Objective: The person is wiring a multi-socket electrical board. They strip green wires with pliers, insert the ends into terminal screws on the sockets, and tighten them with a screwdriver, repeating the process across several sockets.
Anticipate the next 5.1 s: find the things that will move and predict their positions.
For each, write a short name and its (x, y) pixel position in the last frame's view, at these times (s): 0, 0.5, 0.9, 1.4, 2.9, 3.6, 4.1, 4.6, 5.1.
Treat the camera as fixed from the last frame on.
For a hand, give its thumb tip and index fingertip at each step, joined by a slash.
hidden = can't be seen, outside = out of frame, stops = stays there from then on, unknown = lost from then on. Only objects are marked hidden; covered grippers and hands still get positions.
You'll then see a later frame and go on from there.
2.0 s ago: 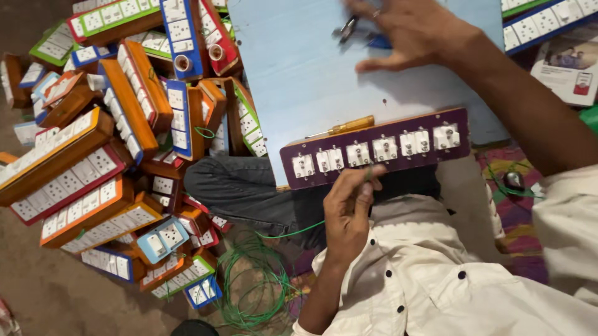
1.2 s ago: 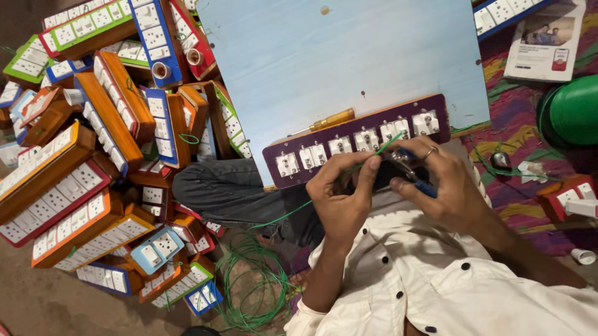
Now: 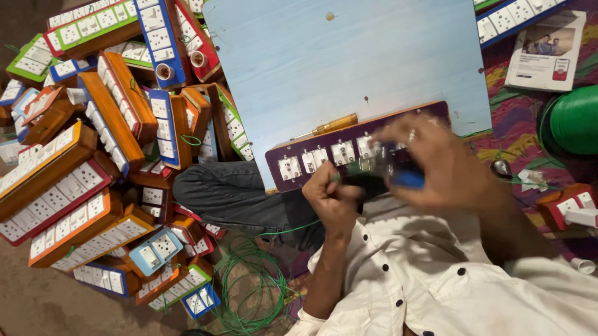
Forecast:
blue-handled wire stripper pliers: (394, 172) (361, 91) stops
yellow-handled screwdriver: (328, 127) (328, 127) (328, 127) (328, 127) (328, 127) hidden hidden (473, 142) (431, 145)
long coiled green wire: (306, 226) (312, 214) (320, 216) (305, 210) (291, 227) (297, 215) (309, 207) (310, 205) (313, 204)
left hand: (348, 177)/(334, 191) (375, 166)/(377, 145) (388, 168)/(392, 159) (379, 169)/(378, 173) (333, 167)/(335, 148) (360, 168)/(356, 158) (371, 159)/(369, 148) (367, 151)/(362, 144) (373, 147)/(367, 141)
right hand: (382, 178)/(377, 137) (395, 161)/(367, 145) (403, 162)/(390, 164) (388, 161)/(402, 152) (359, 131)/(382, 123) (458, 97)/(446, 72) (409, 147)/(417, 144) (435, 132)/(444, 132) (404, 140)/(407, 134)

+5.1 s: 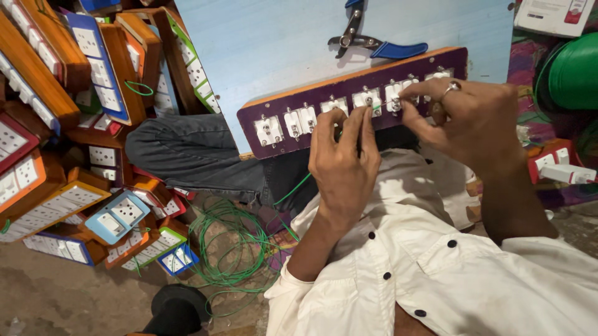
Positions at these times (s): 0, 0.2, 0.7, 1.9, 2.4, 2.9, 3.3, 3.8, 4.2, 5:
blue-handled wire stripper pliers: (358, 35) (358, 35) (358, 35) (358, 35) (358, 35) (358, 35) (358, 35) (358, 35) (358, 35) (331, 126)
yellow-handled screwdriver: (437, 112) (436, 108) (499, 99) (434, 110) (446, 110) (446, 118) (440, 119) (438, 114) (444, 118) (311, 86)
long coiled green wire: (297, 188) (299, 186) (300, 173) (301, 171) (298, 172) (300, 172) (299, 175) (300, 173) (300, 170) (284, 223)
left hand: (369, 116)/(362, 109) (375, 115)/(370, 107) (390, 117)/(384, 110) (415, 111)/(410, 95) (414, 108)/(410, 99) (414, 108)/(412, 93) (416, 110)/(412, 92) (414, 109)/(413, 92) (415, 108)/(410, 91) (377, 182)/(348, 140)
right hand: (404, 103)/(408, 96) (405, 101)/(410, 94) (503, 96)/(530, 78) (453, 118)/(457, 107) (471, 120)/(478, 109) (465, 130)/(472, 122) (443, 132)/(454, 125) (450, 128)/(455, 113) (464, 133)/(483, 111) unknown

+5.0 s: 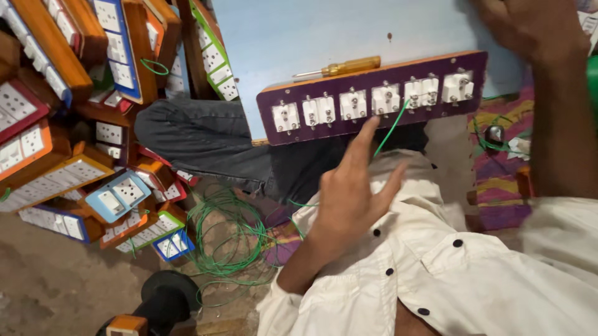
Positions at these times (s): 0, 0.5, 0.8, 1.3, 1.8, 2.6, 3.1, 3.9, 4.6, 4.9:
blue-handled wire stripper pliers: (357, 117) (339, 160) (329, 147) (367, 176) (441, 153) (489, 123) (467, 113) (483, 119) (412, 37) (412, 37)
long coiled green wire: (304, 204) (264, 143) (270, 152) (282, 212) (291, 228) (294, 210) (297, 210) (303, 207) (285, 225) (280, 226)
short green wire piece: hidden hidden hidden (367, 121) (377, 130) (460, 96) (448, 93) (463, 96) (455, 84) (451, 79)
left hand: (401, 172)/(378, 127) (301, 129)/(293, 120) (308, 130)/(298, 128) (346, 185)/(331, 189) (366, 139)/(345, 153) (449, 120)/(429, 104) (445, 101)/(409, 120) (458, 103)/(411, 120) (425, 94)/(396, 115) (441, 102)/(408, 120)

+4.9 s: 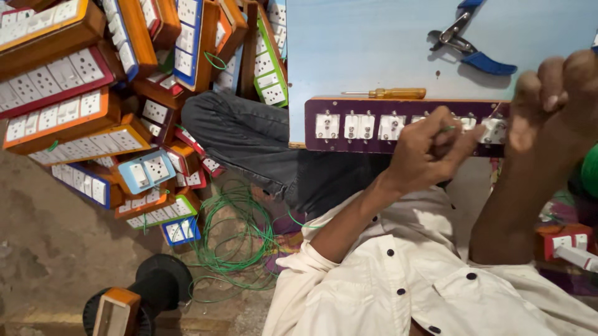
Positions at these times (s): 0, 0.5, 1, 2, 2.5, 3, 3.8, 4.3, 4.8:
yellow-handled screwdriver: (387, 93) (387, 93) (387, 93) (387, 93) (387, 93) (387, 93) (387, 93) (392, 98) (421, 117)
long coiled green wire: (304, 225) (318, 221) (318, 222) (320, 220) (329, 211) (337, 211) (332, 213) (340, 202) (333, 201)
short green wire piece: (487, 119) (487, 128) (488, 120) (482, 144) (509, 140) (507, 138) (496, 146) (400, 132) (403, 131)
left hand: (479, 136)/(444, 147) (474, 133)/(440, 143) (474, 132)/(439, 144) (468, 143)/(463, 142) (489, 141)/(495, 145) (492, 137)/(472, 156) (482, 143)/(462, 159) (369, 135)/(361, 133) (359, 128)/(335, 130)
right hand: (579, 75)/(560, 81) (575, 83)/(571, 78) (519, 102)/(517, 101) (537, 144)/(545, 115) (555, 169)/(551, 162) (556, 178)/(571, 151) (559, 152)/(574, 163) (402, 107)/(402, 91) (528, 98)/(528, 72)

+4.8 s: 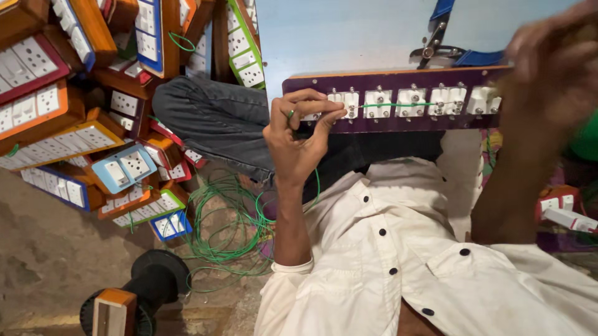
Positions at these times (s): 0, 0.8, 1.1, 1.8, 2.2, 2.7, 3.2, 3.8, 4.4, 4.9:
yellow-handled screwdriver: (406, 87) (465, 122) (459, 125) (457, 123) (453, 123) (446, 120) (446, 120) (433, 121) (421, 122) (422, 119)
long coiled green wire: (318, 187) (280, 217) (282, 215) (285, 216) (287, 219) (284, 218) (284, 217) (328, 190) (333, 185) (332, 182)
short green wire piece: (388, 105) (396, 110) (395, 111) (396, 109) (394, 111) (392, 109) (391, 106) (382, 109) (378, 106) (371, 105)
left hand: (340, 105)/(314, 109) (367, 112)/(356, 104) (366, 113)/(353, 100) (361, 103)/(340, 102) (364, 102)/(346, 109) (347, 103)/(326, 111) (351, 103)/(325, 114) (349, 112)/(342, 101) stops
right hand: (523, 58)/(522, 28) (413, 112)/(429, 104) (407, 111)/(422, 104) (408, 109)/(422, 100) (406, 110)/(418, 102) (404, 110)/(416, 106) (402, 109)/(414, 106) (389, 111)/(403, 107) (385, 107)/(399, 102) (380, 108)/(390, 101)

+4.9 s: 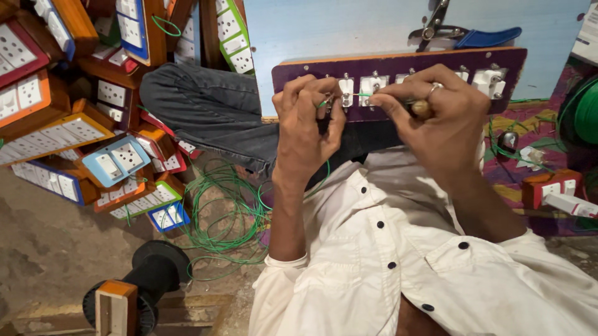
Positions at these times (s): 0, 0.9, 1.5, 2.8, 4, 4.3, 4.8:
yellow-handled screwdriver: (420, 108) (340, 102) hidden (347, 109) (517, 90) (546, 105) (546, 119)
long coiled green wire: (326, 177) (317, 181) (314, 180) (315, 180) (283, 211) (307, 200) (318, 195)
short green wire piece: (365, 95) hidden hidden hidden (396, 99) stops
left hand: (338, 103)/(330, 94) (336, 105)/(315, 98) (330, 128)/(314, 91) (348, 103)/(331, 98) (362, 100)/(346, 120) (487, 114)/(478, 91) (480, 103)/(485, 87)
right hand: (375, 98)/(386, 90) (362, 113)/(360, 102) (341, 143)/(337, 131) (357, 122)/(367, 101) (527, 114)/(560, 88) (580, 116)/outside (529, 155)/(556, 138)

